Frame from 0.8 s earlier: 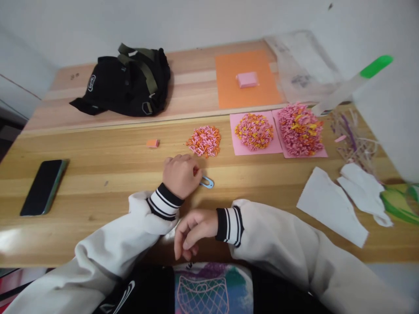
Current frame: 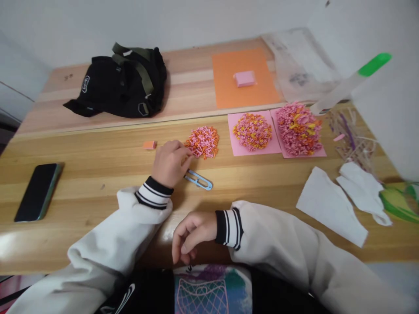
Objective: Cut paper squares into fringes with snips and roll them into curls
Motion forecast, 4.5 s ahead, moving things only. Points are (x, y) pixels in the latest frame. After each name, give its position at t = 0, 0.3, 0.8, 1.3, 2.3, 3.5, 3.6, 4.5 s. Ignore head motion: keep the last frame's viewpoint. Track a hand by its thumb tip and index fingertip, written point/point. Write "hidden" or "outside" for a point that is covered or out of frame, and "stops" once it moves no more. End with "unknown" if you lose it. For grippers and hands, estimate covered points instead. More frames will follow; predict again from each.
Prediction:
left hand: (192, 155)/(191, 156) (178, 138)/(179, 135) (146, 150)/(144, 143) (150, 150)/(146, 143) (144, 151)/(138, 145) (149, 149)/(145, 142) (148, 148)/(143, 141) (146, 142)/(146, 143)

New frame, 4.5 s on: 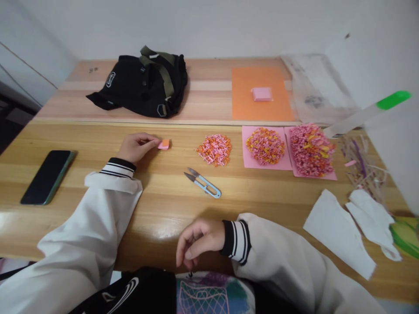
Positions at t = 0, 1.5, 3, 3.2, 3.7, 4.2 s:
blue thread snips: (204, 184) (204, 184) (201, 181) (202, 182) (210, 195) (197, 202)
orange paper square: (164, 142) (144, 126) (192, 195) (190, 194) (184, 185) (182, 187)
left hand: (161, 141)/(160, 143) (150, 131)/(144, 127) (193, 196)/(189, 205) (191, 194)/(189, 203) (184, 186)/(183, 194) (184, 187)/(181, 195)
right hand: (184, 262)/(179, 264) (186, 261)/(179, 266) (202, 186)/(202, 184) (203, 192)/(199, 180) (201, 191)/(197, 198) (189, 192)/(191, 208)

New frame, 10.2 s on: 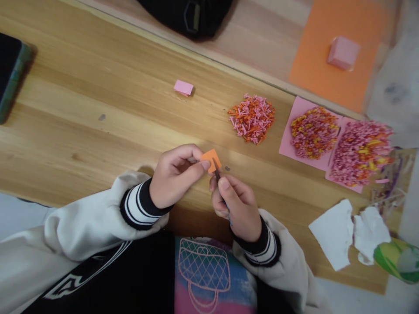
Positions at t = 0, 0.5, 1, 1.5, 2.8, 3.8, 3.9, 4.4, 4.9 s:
blue thread snips: (221, 187) (222, 186) (222, 190) (221, 186) (222, 187) (223, 186) (223, 190) (241, 180) (236, 184)
orange paper square: (211, 160) (214, 160) (211, 157) (212, 160) (215, 160) (218, 159) (217, 157) (219, 168) (225, 178)
left hand: (213, 163)/(208, 173) (215, 167)/(213, 172) (213, 164)/(209, 168) (217, 168)/(212, 175) (220, 168)/(214, 173) (219, 169)/(213, 173) (217, 167)/(212, 169) (218, 174)/(212, 178) (227, 180)/(226, 177)
right hand: (220, 177)/(211, 193) (222, 177)/(213, 194) (220, 179)/(212, 193) (220, 177)/(212, 195) (222, 177)/(214, 194) (222, 177)/(215, 193) (222, 178)/(214, 192) (228, 171)/(225, 174) (223, 178)/(226, 189)

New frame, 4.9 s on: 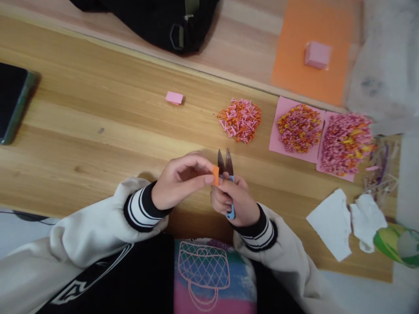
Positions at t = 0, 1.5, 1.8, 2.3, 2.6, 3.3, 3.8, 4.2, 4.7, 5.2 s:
blue thread snips: (227, 181) (214, 185) (214, 186) (215, 185) (217, 186) (203, 171) (199, 169) (196, 166) (191, 163) (191, 163)
orange paper square: (216, 175) (200, 162) (200, 162) (201, 163) (200, 159) (184, 159) (171, 152) (175, 155) (188, 144) (187, 144)
left hand: (218, 177)/(217, 175) (207, 165)/(195, 171) (207, 165)/(195, 171) (205, 166)/(195, 171) (202, 162)/(197, 168) (181, 159)/(179, 162) (173, 156)/(166, 160) (173, 151)/(171, 157) (173, 105)/(189, 91) unknown
right hand: (213, 175)/(219, 187) (216, 169)/(207, 189) (216, 169)/(209, 188) (215, 170)/(209, 189) (217, 167)/(209, 187) (204, 176)/(206, 166) (168, 147)/(177, 152) (173, 152)/(181, 157) (186, 142)/(191, 149) (187, 143)/(191, 149)

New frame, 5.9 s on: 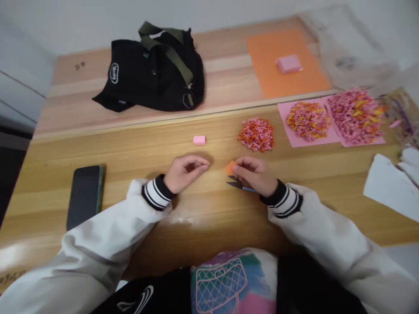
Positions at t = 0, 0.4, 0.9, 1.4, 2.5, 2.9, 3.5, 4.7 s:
orange paper square: (230, 167) (204, 176) (195, 175) (196, 184) (196, 183) (198, 179) stops
left hand: (208, 165)/(209, 164) (198, 177)/(202, 175) (194, 175)/(194, 181) (189, 179)/(194, 183) (192, 180)/(196, 177) (193, 181)/(198, 176) (192, 180)/(196, 178) (197, 182)/(199, 175)
right hand: (229, 166)/(233, 172) (204, 174)/(208, 180) (195, 174)/(197, 180) (197, 177)/(199, 186) (200, 181)/(198, 186) stops

